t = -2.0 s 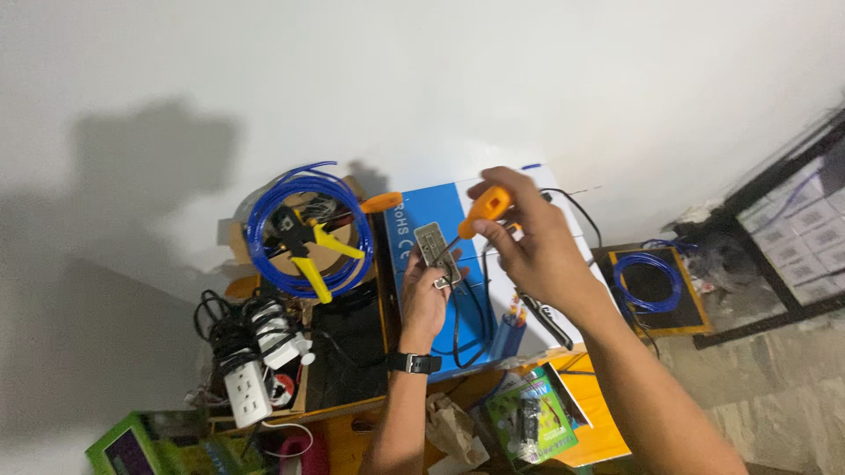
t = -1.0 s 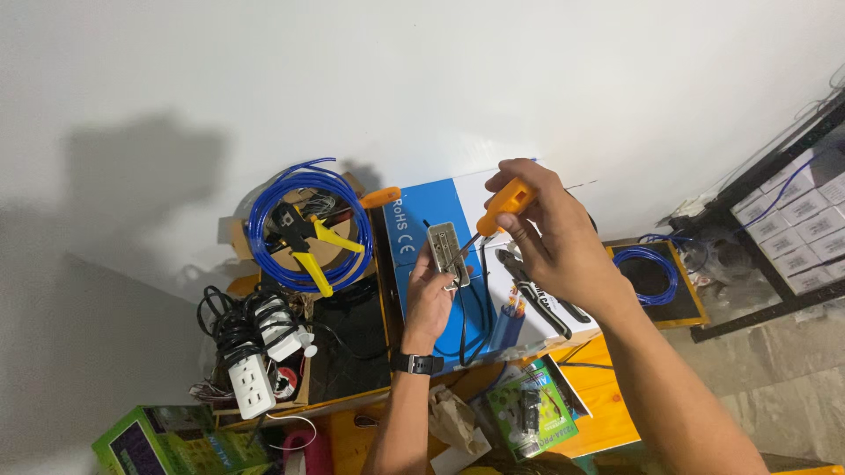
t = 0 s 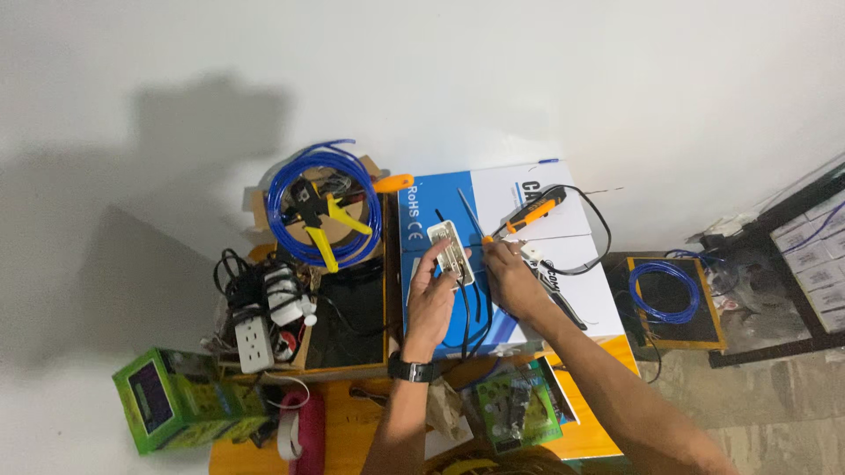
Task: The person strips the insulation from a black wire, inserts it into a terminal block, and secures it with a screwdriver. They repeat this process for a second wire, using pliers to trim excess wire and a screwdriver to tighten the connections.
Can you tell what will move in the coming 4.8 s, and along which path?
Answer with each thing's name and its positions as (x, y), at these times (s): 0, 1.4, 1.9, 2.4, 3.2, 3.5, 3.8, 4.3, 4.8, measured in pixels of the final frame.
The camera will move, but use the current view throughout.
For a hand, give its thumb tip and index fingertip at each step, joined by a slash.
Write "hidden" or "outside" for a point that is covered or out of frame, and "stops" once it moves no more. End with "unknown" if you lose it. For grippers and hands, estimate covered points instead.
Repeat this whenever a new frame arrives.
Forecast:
orange-handled screwdriver: (486, 239) (485, 279) (485, 279) (485, 279) (485, 279) (465, 250) (476, 235) (477, 225) (477, 225)
white outlet base with terminals: (450, 252) (476, 244) (469, 248) (466, 231) (436, 252) (438, 268) (436, 267) stops
short black wire: (474, 284) (474, 284) (474, 284) (474, 284) (474, 284) (474, 284) (474, 284) (458, 255) (458, 249)
black power cord with white plug: (488, 306) (503, 317) (495, 313) (495, 305) (487, 300) (489, 306) (485, 294) stops
left hand: (456, 273)/(450, 240) (468, 280)/(476, 229) (464, 279)/(467, 234) (462, 269)/(455, 232) (430, 275)/(427, 259) (436, 287)/(435, 281) (439, 287)/(434, 280) (426, 278)/(428, 277) (424, 271)/(420, 257)
right hand: (489, 270)/(482, 259) (476, 277)/(465, 244) (474, 277)/(465, 249) (468, 253)/(475, 203) (473, 258)/(483, 240) (471, 275)/(478, 250) (481, 262)/(481, 238) (465, 262)/(476, 265) (466, 255)/(474, 262)

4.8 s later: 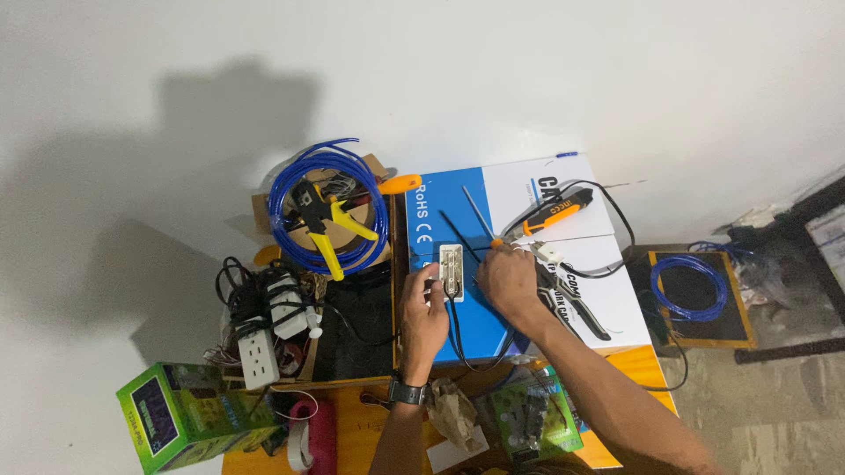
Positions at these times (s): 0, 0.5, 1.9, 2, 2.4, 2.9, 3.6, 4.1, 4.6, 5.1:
short black wire: (475, 256) (488, 261) (412, 219) (402, 206) (421, 190) (423, 185) (473, 203) (494, 221) (472, 246) (472, 237)
black and gray cutting pliers: (560, 290) (560, 290) (488, 282) (492, 281) (509, 279) (514, 273) (535, 260) (544, 256) (535, 258) (526, 248)
left hand: (440, 282)/(436, 265) (447, 243)/(468, 234) (443, 242)/(443, 222) (445, 243)/(445, 222) (460, 239)/(459, 218) (462, 235)/(462, 215) (475, 235)/(488, 229) (478, 246)/(484, 244) (466, 246)/(476, 234) (470, 225)/(472, 226)
right hand: (484, 262)/(492, 269) (515, 274)/(520, 268) (522, 316)/(508, 294) (523, 316)/(509, 293) (530, 315)/(515, 293) (529, 306)/(515, 286) (555, 292)/(538, 266) (567, 273)/(543, 258) (554, 278)/(530, 260) (550, 277)/(531, 255)

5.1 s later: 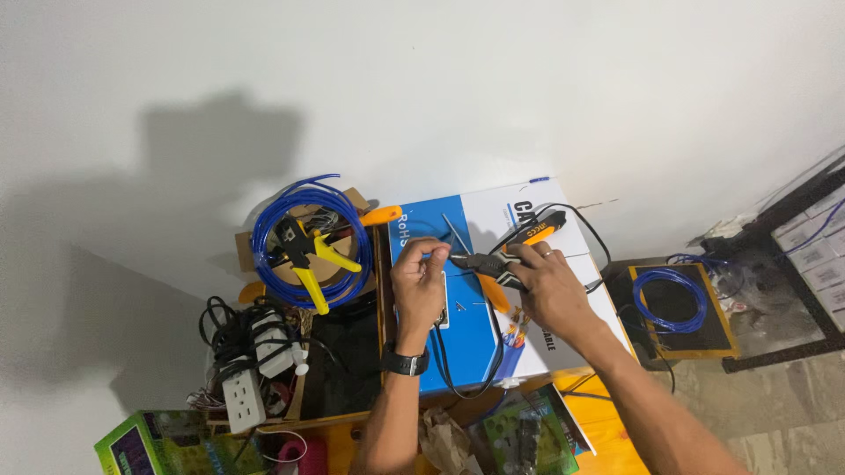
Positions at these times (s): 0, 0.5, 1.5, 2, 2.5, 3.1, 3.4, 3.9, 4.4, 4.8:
short black wire: (449, 257) (431, 251) (463, 264) (466, 272) (471, 273) (474, 273) (476, 276) (476, 283) (473, 271) (467, 259)
black and gray cutting pliers: (494, 265) (498, 273) (499, 258) (499, 258) (500, 259) (498, 262) (500, 264) (498, 271) (499, 267) (522, 238)
left hand: (447, 245)/(449, 246) (405, 233)/(414, 229) (474, 262)/(477, 253) (481, 269)/(478, 262) (485, 270)/(486, 258) (487, 274)/(489, 264) (497, 293)/(482, 272) (489, 295)/(483, 289) (483, 281)/(458, 291) (489, 266)/(460, 282)
right hand: (529, 289)/(509, 270) (528, 296)/(508, 278) (515, 315)/(496, 292) (513, 314)/(502, 291) (512, 311)/(505, 293) (512, 315)/(508, 300) (509, 309)/(515, 304) (522, 327)/(516, 315) (522, 325)/(498, 304) (539, 300)/(526, 276)

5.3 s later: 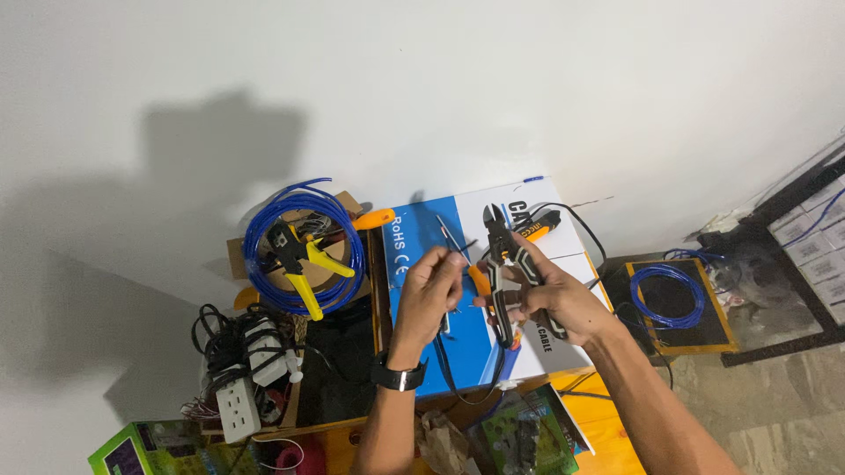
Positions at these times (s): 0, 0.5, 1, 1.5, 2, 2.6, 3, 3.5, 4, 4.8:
short black wire: (461, 252) (462, 263) (465, 265) (467, 269) (469, 267) (465, 273) (449, 263) (407, 314) (410, 358) (409, 364)
black and gray cutting pliers: (504, 252) (501, 255) (500, 257) (496, 259) (495, 261) (487, 266) (497, 245) (509, 263) (499, 273) (500, 267)
left hand: (457, 260)/(466, 272) (476, 262)/(473, 267) (482, 264)/(477, 270) (486, 263)/(479, 268) (486, 264)/(479, 267) (491, 285)/(461, 287) (474, 257)/(450, 279) (392, 249)/(394, 268) (405, 285)/(428, 289) (407, 308)/(412, 307)
right hand: (527, 310)/(505, 240) (522, 310)/(505, 254) (521, 313)/(506, 245) (514, 314)/(497, 249) (511, 312)/(494, 254) (508, 320)/(498, 302) (509, 312)/(506, 279) (513, 292)/(523, 278) (510, 299)/(522, 278) (467, 309)/(453, 306)

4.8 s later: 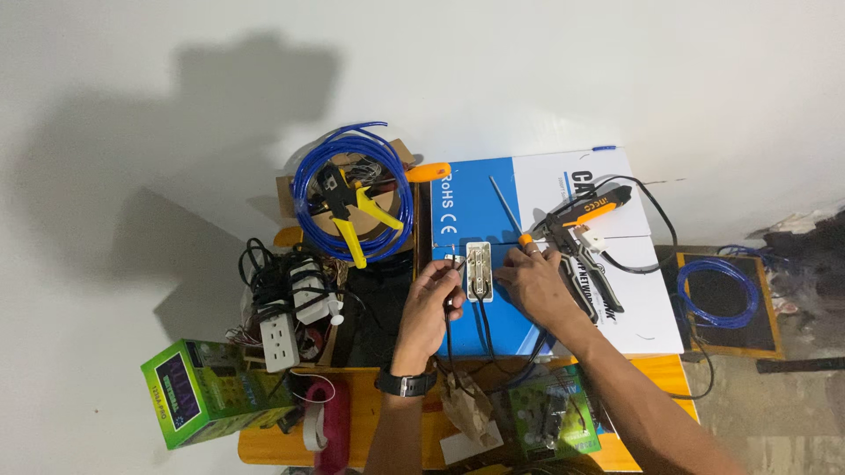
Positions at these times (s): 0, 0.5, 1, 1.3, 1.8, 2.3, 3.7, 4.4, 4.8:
short black wire: (449, 327) (458, 334) (505, 334) (515, 334) (540, 324) (534, 327) (531, 325) (517, 327) (513, 323)
small metal screw: (504, 270) (506, 266) (542, 267) (536, 273) (537, 266) (534, 262) (535, 270) hidden hidden
left hand: (454, 272)/(458, 272) (469, 278)/(476, 275) (517, 286)/(522, 276) (521, 289)/(521, 277) (523, 276)/(529, 276) (518, 275)/(522, 274) (527, 279)/(533, 280) (534, 284)/(539, 290) (519, 273)/(523, 284)
right hand: (511, 282)/(496, 276) (520, 272)/(517, 268) (549, 266)/(538, 263) (547, 274)/(537, 276) (541, 264)/(530, 267) (547, 266)/(543, 262) (545, 272)/(547, 256) (550, 288)/(550, 280) (552, 289)/(538, 273)

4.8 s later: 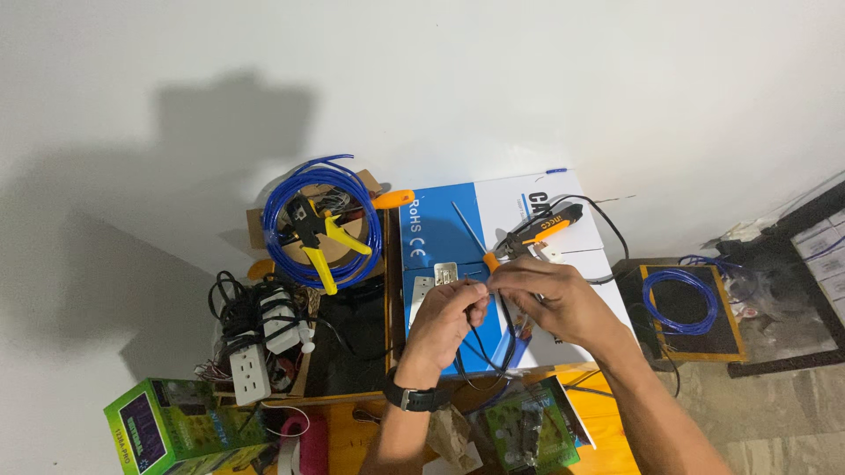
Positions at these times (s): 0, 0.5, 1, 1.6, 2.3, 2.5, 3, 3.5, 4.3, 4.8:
white outlet base with terminals: (446, 274) (446, 274) (446, 274) (446, 274) (446, 274) (446, 274) (446, 274) (424, 280) (476, 255) (478, 263)
short black wire: (475, 335) (471, 336) (490, 285) (460, 278) (453, 279) (456, 279) (393, 294) (379, 301) (403, 286) (415, 279)
white outlet faceplate: (421, 297) (421, 297) (421, 297) (421, 297) (421, 297) (421, 297) (421, 297) (421, 297) (435, 293) (444, 312)
black power cord with white plug: (512, 335) (512, 335) (512, 335) (512, 335) (512, 335) (512, 335) (512, 335) (443, 314) (483, 345) (513, 345)
left hand: (479, 287)/(484, 297) (489, 291)/(494, 296) (488, 286)/(486, 282) (475, 273)/(472, 272) (464, 271)/(459, 271) (469, 273)/(466, 272) (403, 283)/(406, 275) (392, 295)/(387, 290) (445, 305)/(428, 293) (438, 275)/(441, 267)
right hand: (508, 300)/(494, 284) (503, 296)/(498, 287) (500, 282)/(506, 288) (489, 287)/(486, 274) (479, 284)/(479, 272) (482, 282)/(482, 273) (455, 294)/(479, 281) (442, 305)/(465, 280) (501, 293)/(513, 254) (503, 297)/(500, 260)

